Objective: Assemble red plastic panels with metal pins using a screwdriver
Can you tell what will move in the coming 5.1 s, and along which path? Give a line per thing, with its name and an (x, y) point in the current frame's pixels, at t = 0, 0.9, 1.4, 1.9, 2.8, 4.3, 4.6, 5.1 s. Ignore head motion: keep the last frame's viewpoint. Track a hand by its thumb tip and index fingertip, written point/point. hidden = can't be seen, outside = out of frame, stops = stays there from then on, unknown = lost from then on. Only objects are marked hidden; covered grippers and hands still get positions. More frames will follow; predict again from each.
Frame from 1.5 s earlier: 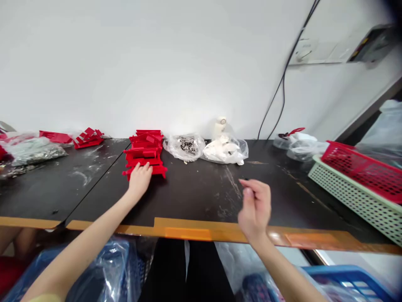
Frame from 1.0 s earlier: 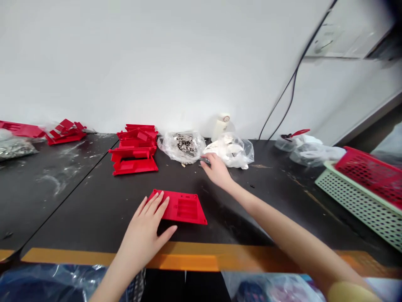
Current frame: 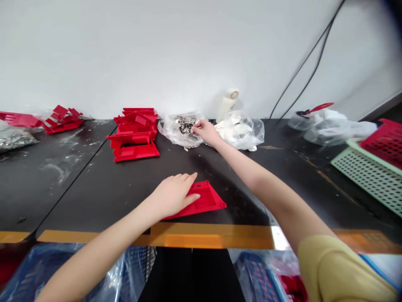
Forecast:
red plastic panel: (192, 200) (205, 218) (209, 219) (209, 218) (205, 207) stops
small metal pin: (193, 127) (203, 176) (200, 183) (200, 185) (196, 179) stops
left hand: (196, 194)/(195, 177) (194, 183)/(188, 185) (193, 185)/(187, 186) (193, 185)/(187, 187) (189, 178)/(183, 182) (183, 179)/(180, 182) (184, 178)/(180, 182) (187, 174)/(179, 169)
right hand: (192, 128)/(192, 128) (205, 177)/(201, 176) (204, 182)/(203, 184) (205, 182)/(203, 185) (242, 131)/(238, 131) (240, 135)/(246, 134) (235, 117)/(235, 118) (186, 165)/(186, 164)

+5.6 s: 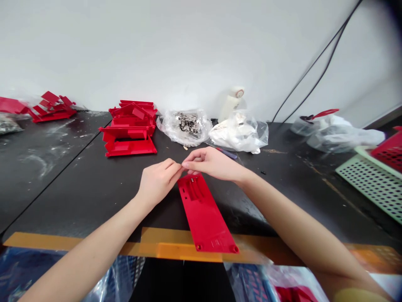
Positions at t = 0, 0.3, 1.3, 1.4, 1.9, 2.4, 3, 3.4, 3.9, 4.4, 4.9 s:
red plastic panel: (204, 214) (204, 214) (205, 215) (205, 215) (204, 213) (206, 218) (208, 221) (216, 201) stops
purple-handled screwdriver: (224, 152) (224, 152) (224, 152) (224, 152) (222, 150) (222, 139) (205, 165) (207, 164) (199, 166) (195, 164) (196, 168)
small metal pin: (183, 166) (186, 166) (184, 178) (184, 178) (185, 182) (186, 183) (188, 185) (189, 186) stops
left hand: (180, 167)/(179, 171) (182, 169)/(185, 172) (180, 178)/(179, 186) (180, 178)/(180, 186) (181, 180)/(173, 186) (184, 186)/(172, 191) (187, 188)/(174, 194) (190, 190)/(179, 200) (190, 193)/(180, 203) stops
right hand: (183, 166)/(184, 167) (190, 166)/(188, 168) (191, 176)/(191, 183) (190, 177)/(191, 184) (219, 149)/(224, 154) (222, 137)/(216, 140) (206, 144)/(202, 145) (203, 132)/(207, 139) (190, 144)/(201, 170) (189, 145)/(201, 156) (188, 147)/(197, 163)

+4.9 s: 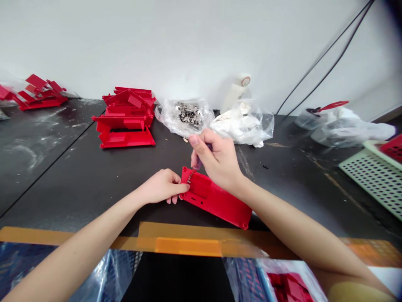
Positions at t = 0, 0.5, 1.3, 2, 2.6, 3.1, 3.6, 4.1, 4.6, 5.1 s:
red plastic panel: (215, 199) (215, 199) (222, 206) (221, 208) stops
purple-handled screwdriver: (199, 162) (197, 166) (221, 159) (202, 172) (206, 171) (213, 173) (217, 169) (219, 168) (218, 172) (214, 175)
small metal pin: (190, 177) (191, 183) (193, 194) (194, 194) (194, 194) hidden hidden hidden hidden hidden
small metal pin: (188, 182) (189, 182) (194, 201) stops
left hand: (190, 188)/(179, 197) (190, 188)/(179, 195) (202, 210)/(191, 220) (202, 211)/(192, 221) (202, 210)/(193, 219) (204, 211)/(190, 219) (204, 210)/(191, 219) (205, 210)/(190, 219) (201, 209)/(187, 218) (202, 212)/(192, 217)
right hand: (190, 138)/(199, 157) (187, 145)/(199, 162) (234, 119)/(234, 148) (187, 159)/(208, 168) (185, 161)/(209, 169) (192, 164)/(207, 182) (190, 160)/(210, 176) (192, 160)/(209, 175) (191, 162)/(207, 178) (187, 169)/(207, 184)

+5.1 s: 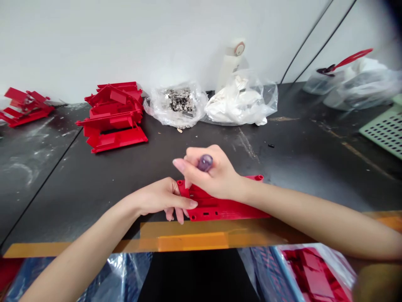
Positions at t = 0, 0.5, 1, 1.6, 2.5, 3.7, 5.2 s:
right hand: (172, 166)/(199, 179) (172, 155)/(195, 171) (171, 164)/(197, 176) (174, 152)/(199, 169) (173, 154)/(197, 170) (175, 179)/(203, 191) (175, 145)/(193, 171)

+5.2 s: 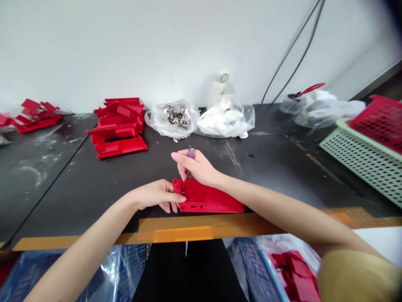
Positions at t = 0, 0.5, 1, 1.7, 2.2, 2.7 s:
red plastic panel: (208, 197) (200, 190) (186, 194) (192, 217) (191, 183) (189, 196)
purple-handled screwdriver: (188, 169) (232, 175) (213, 192) (228, 223) (234, 163) (227, 179)
left hand: (188, 199)/(179, 206) (171, 181)/(169, 183) (160, 173)/(158, 172) (167, 178)/(167, 172) (190, 199)/(187, 197) (190, 219)/(194, 224)
right hand: (172, 152)/(185, 172) (205, 153)/(211, 167) (187, 191)/(216, 205) (194, 209)/(224, 232) (250, 161)/(238, 161) (228, 181)/(222, 175)

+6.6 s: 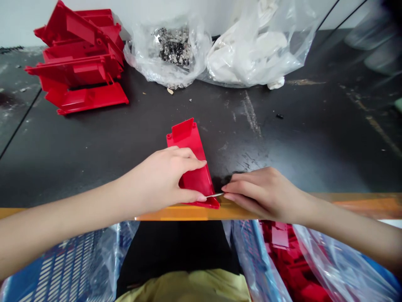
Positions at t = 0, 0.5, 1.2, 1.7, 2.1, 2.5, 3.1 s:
red plastic panel: (193, 165) (193, 165) (192, 164) (174, 167) (143, 190) (147, 185) (147, 184)
purple-handled screwdriver: (232, 192) (232, 194) (233, 194) (326, 183) (271, 207) (185, 200) (159, 189)
left hand: (204, 196)/(205, 168) (202, 192)/(197, 172) (198, 188)/(199, 163) (191, 202)/(182, 163) (187, 200)/(154, 173) (170, 207)/(174, 188) (169, 205)/(175, 192)
right hand: (228, 196)/(226, 195) (226, 194)/(231, 199) (219, 197)/(238, 203) (359, 140)/(310, 171) unknown

